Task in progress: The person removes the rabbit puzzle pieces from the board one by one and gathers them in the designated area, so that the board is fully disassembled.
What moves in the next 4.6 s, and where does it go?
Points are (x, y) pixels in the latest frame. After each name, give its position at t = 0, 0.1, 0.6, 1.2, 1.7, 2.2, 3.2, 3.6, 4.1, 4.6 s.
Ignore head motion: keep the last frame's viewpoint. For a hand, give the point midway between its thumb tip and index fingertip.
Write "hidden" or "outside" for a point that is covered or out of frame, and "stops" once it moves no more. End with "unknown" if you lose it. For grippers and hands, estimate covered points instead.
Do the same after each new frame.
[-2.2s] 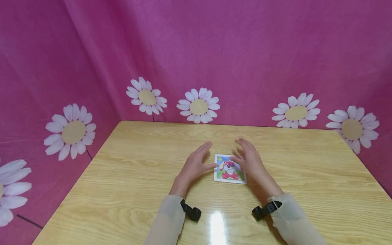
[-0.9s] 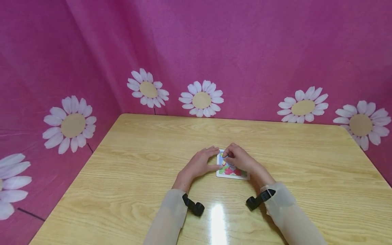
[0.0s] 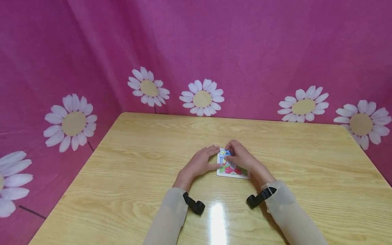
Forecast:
blue puzzle piece with yellow-green emblem: (223, 152) (223, 152) (224, 152) (232, 152) (245, 153) (257, 154) (259, 155) (259, 156) hidden hidden
right hand: (227, 152) (226, 151) (227, 150) (236, 150) (249, 150) (259, 151) (261, 153) (261, 153) (250, 152) (237, 153)

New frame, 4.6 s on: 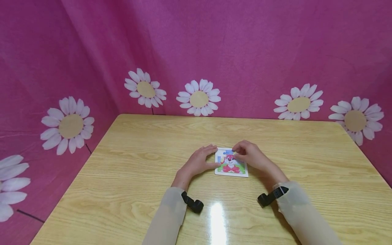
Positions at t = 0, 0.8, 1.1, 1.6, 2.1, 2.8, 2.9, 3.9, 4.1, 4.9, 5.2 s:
blue puzzle piece with red rabbit head top: (230, 153) (230, 153) (231, 153) (231, 153) (231, 153) (231, 153) (231, 153) (243, 152) (247, 152) (264, 153) (269, 154)
right hand: (234, 152) (234, 152) (235, 152) (235, 151) (235, 151) (236, 151) (236, 150) (248, 149) (252, 149) (269, 151) (273, 151)

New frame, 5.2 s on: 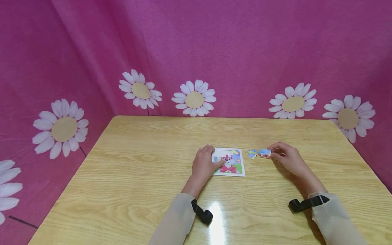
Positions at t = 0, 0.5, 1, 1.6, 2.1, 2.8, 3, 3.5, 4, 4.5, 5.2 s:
blue puzzle piece with yellow sun: (235, 153) (235, 153) (235, 153) (235, 153) (235, 153) (235, 153) (235, 153) (235, 153) (236, 153) (246, 153) (265, 153)
right hand: (269, 151) (271, 151) (270, 150) (265, 149) (241, 151) (237, 153) (237, 153) (237, 152) (239, 149) (249, 148) (267, 149)

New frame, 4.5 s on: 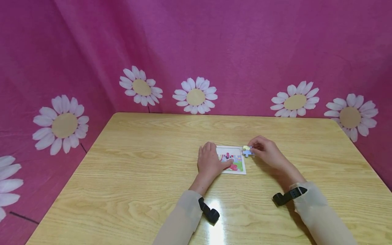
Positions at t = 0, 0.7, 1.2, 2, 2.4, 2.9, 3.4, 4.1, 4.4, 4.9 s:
blue puzzle piece with yellow sun: (247, 151) (265, 151) (277, 152) (284, 153) stops
right hand: (250, 147) (268, 147) (279, 148) (286, 149) (283, 149) (282, 148) (266, 148) (228, 156) (225, 158) (225, 157)

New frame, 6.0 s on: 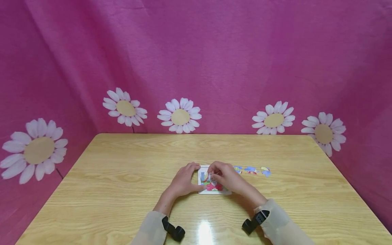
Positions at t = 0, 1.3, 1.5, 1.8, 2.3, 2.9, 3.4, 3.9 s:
puzzle piece with rabbit ear: (205, 176) (233, 179) (236, 179) (240, 180) (240, 180) (240, 180) hidden hidden
right hand: (212, 172) (238, 174) (242, 175) (244, 176) (244, 176) (243, 175) (227, 174) (216, 173)

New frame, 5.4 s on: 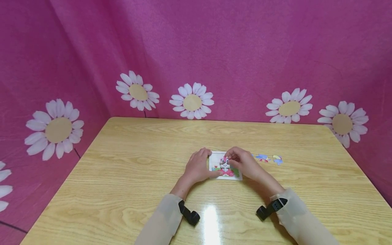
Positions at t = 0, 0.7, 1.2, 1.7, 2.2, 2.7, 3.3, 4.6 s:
puzzle piece with rabbit face: (225, 163) (237, 164) (249, 166) (260, 168) (266, 170) (266, 169) (266, 170) hidden
right hand: (228, 158) (240, 159) (252, 160) (263, 162) (268, 163) (268, 162) (264, 162) (237, 162)

